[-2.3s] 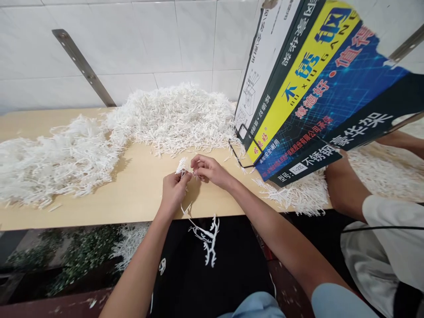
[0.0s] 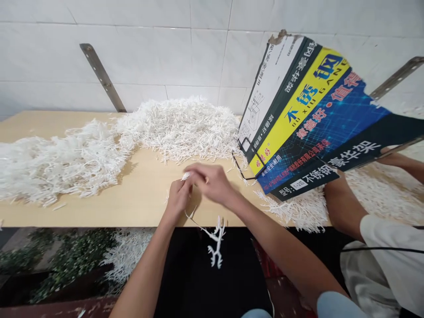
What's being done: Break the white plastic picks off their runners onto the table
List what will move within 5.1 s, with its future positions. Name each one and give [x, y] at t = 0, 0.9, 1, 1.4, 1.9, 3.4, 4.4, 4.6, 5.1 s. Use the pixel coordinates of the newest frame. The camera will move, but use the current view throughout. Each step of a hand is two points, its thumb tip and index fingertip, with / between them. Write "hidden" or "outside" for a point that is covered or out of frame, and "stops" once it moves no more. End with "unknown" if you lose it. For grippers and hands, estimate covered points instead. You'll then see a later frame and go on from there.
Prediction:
white plastic runner with picks: [201, 228] [201, 232] [201, 232] [201, 234] [200, 235] [200, 241] [198, 241] [197, 240] [201, 237]
right hand: [190, 181]/[179, 183] [199, 179]/[199, 187] [201, 177]/[202, 187] [211, 167]/[211, 171] [198, 173]/[201, 185] [216, 160]/[215, 164] [211, 161]/[208, 169] [199, 173]/[196, 174] [215, 159]/[212, 170]

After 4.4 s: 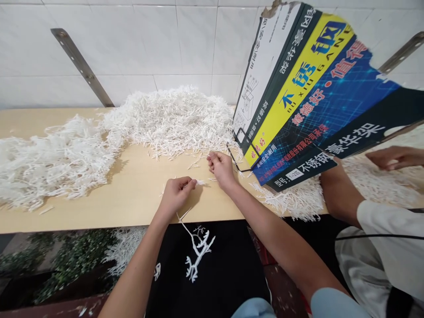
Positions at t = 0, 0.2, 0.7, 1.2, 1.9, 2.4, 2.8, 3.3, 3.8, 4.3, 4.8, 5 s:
white plastic runner with picks: [193, 237] [191, 236] [196, 233] [201, 230] [200, 227] hidden hidden hidden hidden hidden hidden hidden
white plastic runner with picks: hidden hidden hidden hidden hidden hidden hidden hidden [87, 157] [101, 156] [157, 189] [181, 190]
left hand: [196, 179]/[193, 191] [192, 173]/[193, 184] [195, 177]/[193, 188] [194, 176]/[192, 187] [175, 175]/[180, 183] unknown
right hand: [204, 155]/[202, 163] [191, 168]/[189, 169] [209, 152]/[206, 163] [204, 154]/[204, 169] [210, 152]/[206, 157] [198, 283]/[186, 286] [175, 300]/[171, 310] [103, 162]/[97, 165] [99, 153]/[95, 150] [100, 143]/[98, 149] [161, 149]/[157, 153] [186, 163]/[183, 165]

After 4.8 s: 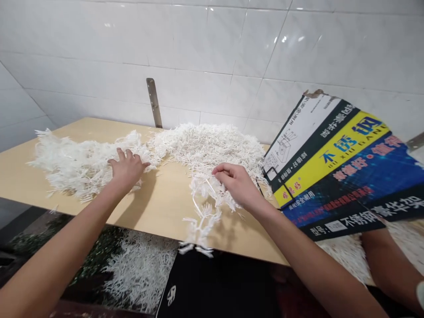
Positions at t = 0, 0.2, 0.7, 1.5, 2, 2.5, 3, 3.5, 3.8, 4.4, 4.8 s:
white plastic runner with picks: [207, 207] [227, 213] [243, 255] [200, 277] [188, 260] [200, 253] [227, 269] [237, 250] [216, 221] [212, 226] [212, 227]
left hand: [147, 160]/[141, 158] [162, 166]/[158, 173] [236, 227]/[235, 229] [189, 257]/[189, 256] [173, 252]/[170, 249] [217, 222]/[213, 230] [204, 253]/[211, 238] [240, 228]/[238, 238] [233, 189]/[233, 186] [231, 188]/[225, 194] [228, 186]/[224, 193]
right hand: [216, 174]/[212, 177] [235, 191]/[231, 191] [250, 229]/[243, 228] [204, 193]/[199, 196] [214, 194]/[204, 193] [223, 250]/[224, 205] [251, 263]/[249, 273] [251, 258]/[243, 262] [233, 183]/[230, 181] [230, 182]/[231, 191] [232, 181]/[230, 177]

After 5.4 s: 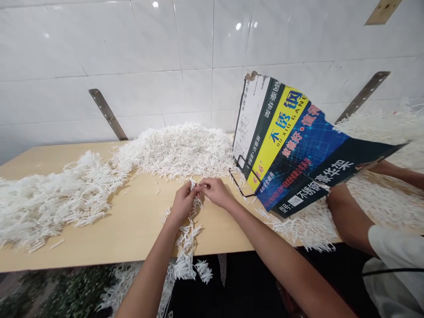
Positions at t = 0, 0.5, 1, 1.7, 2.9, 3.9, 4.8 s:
left hand: [199, 187]/[197, 192] [198, 185]/[195, 193] [198, 186]/[195, 196] [204, 190]/[203, 199] [202, 191]/[201, 202] [205, 190]/[202, 201] [202, 189]/[200, 194]
right hand: [196, 186]/[197, 190] [202, 179]/[201, 176] [205, 177]/[202, 175] [204, 180]/[205, 188] [215, 172]/[213, 176] [203, 187]/[203, 191] [216, 173]/[214, 172]

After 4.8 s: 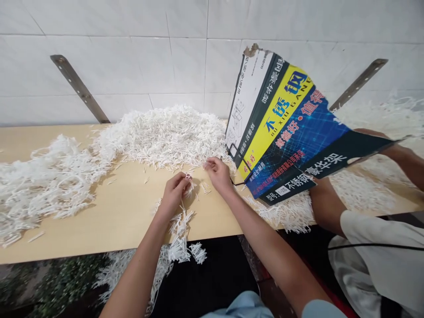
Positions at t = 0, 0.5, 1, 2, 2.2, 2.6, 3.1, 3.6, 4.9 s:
left hand: [191, 179]/[190, 184] [192, 181]/[189, 180] [192, 181]/[191, 176] [192, 177]/[188, 181] [193, 177]/[190, 179] [193, 177]/[188, 176] [199, 182]/[197, 188] [198, 188]/[193, 197] [197, 181]/[195, 186]
right hand: [207, 162]/[205, 161] [192, 179]/[189, 178] [196, 170]/[198, 177] [192, 175]/[192, 173] [194, 174]/[193, 174] [192, 177]/[191, 175] [195, 176]/[192, 172] [194, 177]/[198, 180] [197, 170]/[199, 177]

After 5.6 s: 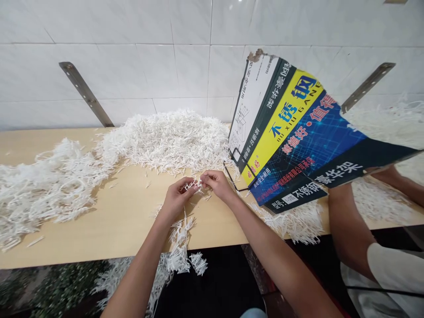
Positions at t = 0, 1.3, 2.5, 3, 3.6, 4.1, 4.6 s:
white plastic runner with picks: [180, 231] [182, 230] [187, 233] [187, 234] [184, 233] [187, 234] [193, 229]
left hand: [198, 186]/[195, 183] [194, 183]/[195, 186] [194, 182]/[193, 190] [191, 183]/[191, 190] [178, 180]/[181, 188] [184, 176]/[186, 184] [197, 197]/[193, 179]
right hand: [199, 175]/[202, 184] [191, 185]/[196, 193] [210, 168]/[207, 171] [206, 171]/[205, 180] [202, 180]/[195, 179] [187, 194]/[183, 180] [193, 192]/[192, 190]

